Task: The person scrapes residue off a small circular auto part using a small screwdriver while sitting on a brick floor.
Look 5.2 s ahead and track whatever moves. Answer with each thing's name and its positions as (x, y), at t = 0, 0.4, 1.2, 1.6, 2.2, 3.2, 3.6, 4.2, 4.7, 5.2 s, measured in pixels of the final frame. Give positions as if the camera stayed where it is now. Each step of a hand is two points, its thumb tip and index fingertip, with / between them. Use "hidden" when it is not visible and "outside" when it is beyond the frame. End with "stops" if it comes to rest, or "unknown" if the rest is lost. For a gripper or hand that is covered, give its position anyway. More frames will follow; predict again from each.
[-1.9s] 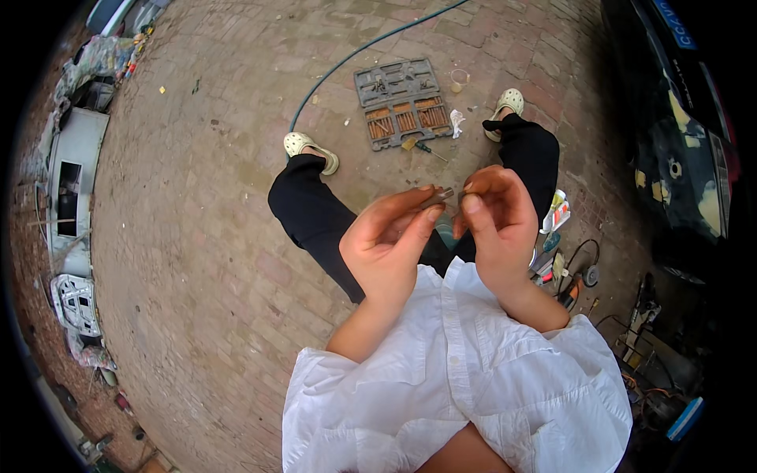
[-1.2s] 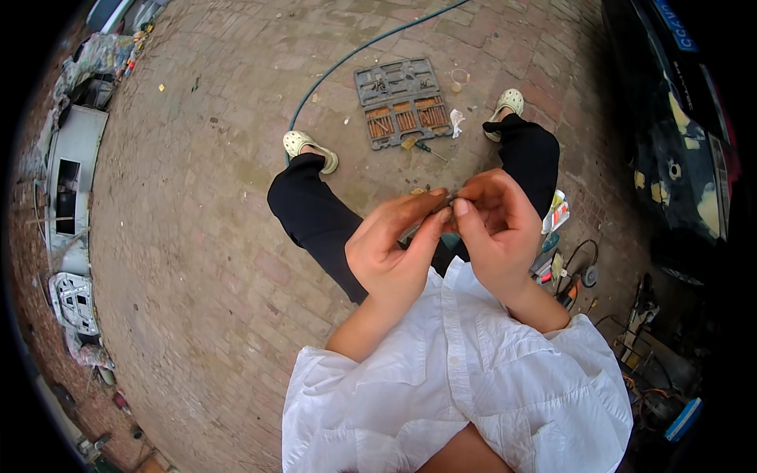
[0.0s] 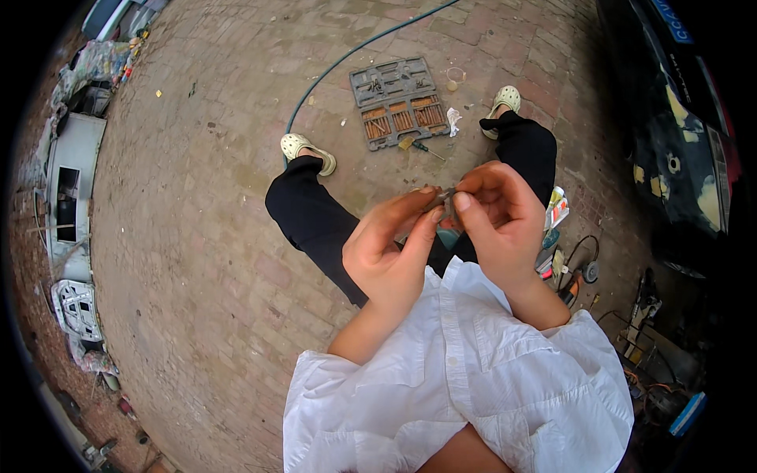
small dark circular auto part: (451, 206) (452, 200) (460, 192) (455, 201) (456, 193) (449, 201) (447, 198) (455, 195) (457, 187) (456, 195)
left hand: (434, 212)/(424, 194) (438, 213)/(431, 200) (429, 208)/(423, 192) (439, 214)/(428, 194) (450, 217)/(442, 206) (436, 212)/(429, 201) (437, 209)/(431, 199) (431, 212)/(420, 192) (425, 206)/(416, 183) (428, 207)/(417, 185)
right hand: (461, 199)/(467, 187) (457, 197)/(463, 187) (469, 195)/(474, 182) (462, 197)/(466, 185) (462, 195)/(465, 186) (457, 196)/(461, 189) (456, 192)/(457, 185) (465, 201)/(466, 183) (460, 199)/(467, 166) (455, 198)/(470, 194)

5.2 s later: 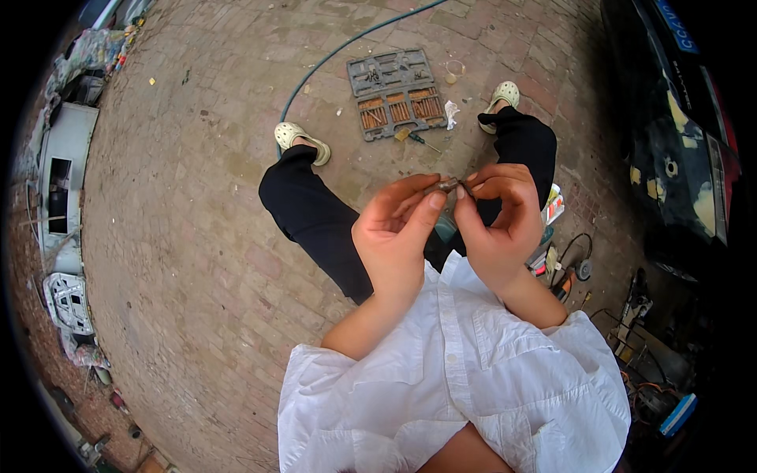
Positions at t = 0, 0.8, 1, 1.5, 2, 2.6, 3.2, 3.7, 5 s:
small metal screwdriver bit: (442, 186) (439, 195) (439, 199) (445, 200) (447, 212) (431, 200) (436, 208) stops
small dark circular auto part: (465, 189) (464, 193) (466, 197) (463, 194) (458, 211) (442, 211) (446, 218) (444, 213) (438, 212)
left hand: (436, 200)/(425, 177) (434, 209)/(422, 186) (437, 213)/(423, 193) (439, 213)/(430, 199) (442, 219)/(438, 201) (414, 186)/(437, 179) (424, 192)/(440, 195) (422, 186)/(439, 193) (422, 186)/(437, 186)
right hand: (463, 192)/(480, 189) (466, 199)/(473, 174) (465, 205)/(476, 179) (465, 203)/(483, 170) (453, 219)/(465, 186) (445, 214)/(460, 198) (446, 210)/(460, 202) (446, 201)/(456, 200) (440, 196)/(451, 201)

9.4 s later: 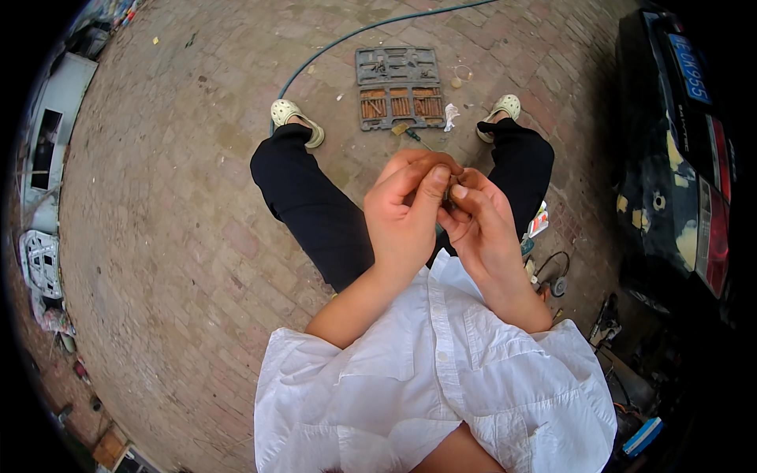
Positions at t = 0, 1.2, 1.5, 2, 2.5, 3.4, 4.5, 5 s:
left hand: (443, 169)/(450, 174) (435, 168)/(457, 170) (442, 176)/(459, 175) (452, 182)/(466, 175) (449, 179)/(460, 172) (439, 171)/(460, 156) stops

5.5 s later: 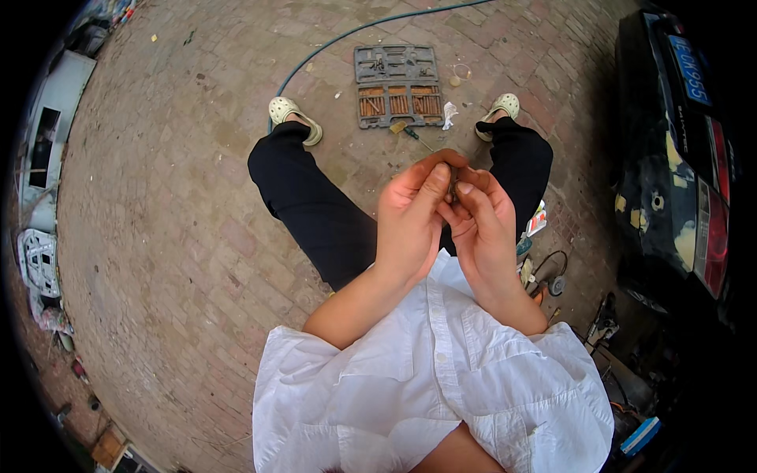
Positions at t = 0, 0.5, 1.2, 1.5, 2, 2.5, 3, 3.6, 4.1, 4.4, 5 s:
small metal screwdriver bit: (452, 183) (452, 182) (448, 177) (460, 199) (483, 211) (495, 207) stops
small dark circular auto part: (457, 194) (457, 194) (483, 187) (493, 213) (498, 224) (514, 227) (509, 227) (507, 227) (503, 223) stops
left hand: (442, 169)/(462, 161) (441, 165)/(461, 157) (430, 162)/(456, 154) (440, 179)/(468, 171) (469, 191)/(484, 175) (482, 194)/(503, 183) (481, 198)/(499, 185) (481, 197)/(493, 194) (480, 190)/(491, 190) stops
right hand: (465, 186)/(469, 184) (463, 186)/(468, 185) (484, 190)/(490, 176) (480, 225)/(501, 202) (487, 231)/(503, 213) (502, 228)/(529, 221) (496, 230)/(526, 238) (490, 234)/(520, 239) (491, 227)/(519, 234) (493, 227)/(519, 233) (502, 224)/(520, 220)

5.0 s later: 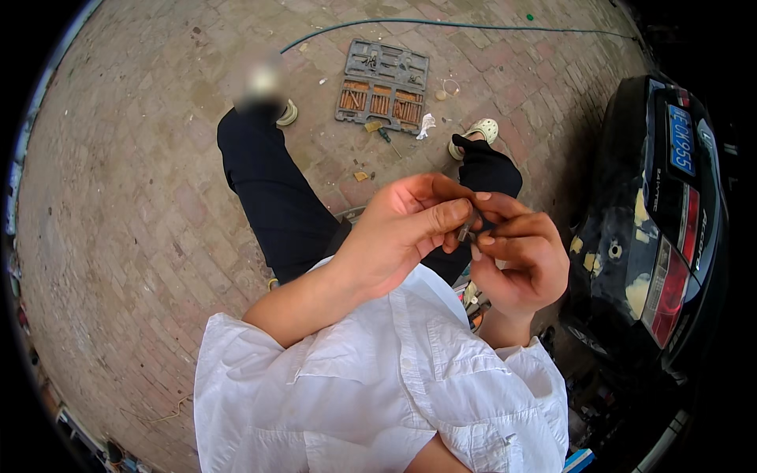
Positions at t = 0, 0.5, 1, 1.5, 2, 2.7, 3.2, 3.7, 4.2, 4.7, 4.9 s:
small metal screwdriver bit: (466, 226) (465, 227) (466, 226) (463, 226) (458, 222) (462, 222) (473, 210) (466, 210) (469, 201) stops
small dark circular auto part: (474, 238) (471, 237) (472, 240) (468, 238) (464, 235) (468, 233) (490, 238) (472, 230) (510, 231) (479, 217) (477, 216)
left hand: (460, 203)/(471, 200) (460, 203)/(469, 202) (461, 205)/(470, 204) (458, 205)/(466, 203) (454, 202)/(462, 203) (458, 202)/(464, 202) (460, 196)/(484, 191) (458, 199)/(473, 191) (459, 194)/(476, 185) (459, 193)/(470, 178) (461, 193)/(471, 178)
right hand: (470, 240)/(491, 240) (467, 237)/(488, 240) (470, 239)/(489, 244) (466, 240)/(486, 242) (464, 237)/(479, 238) (470, 235)/(485, 235) (481, 237)/(504, 238) (468, 230)/(486, 234) (494, 231)/(513, 231) (471, 222)/(488, 213) (472, 219)/(488, 212)

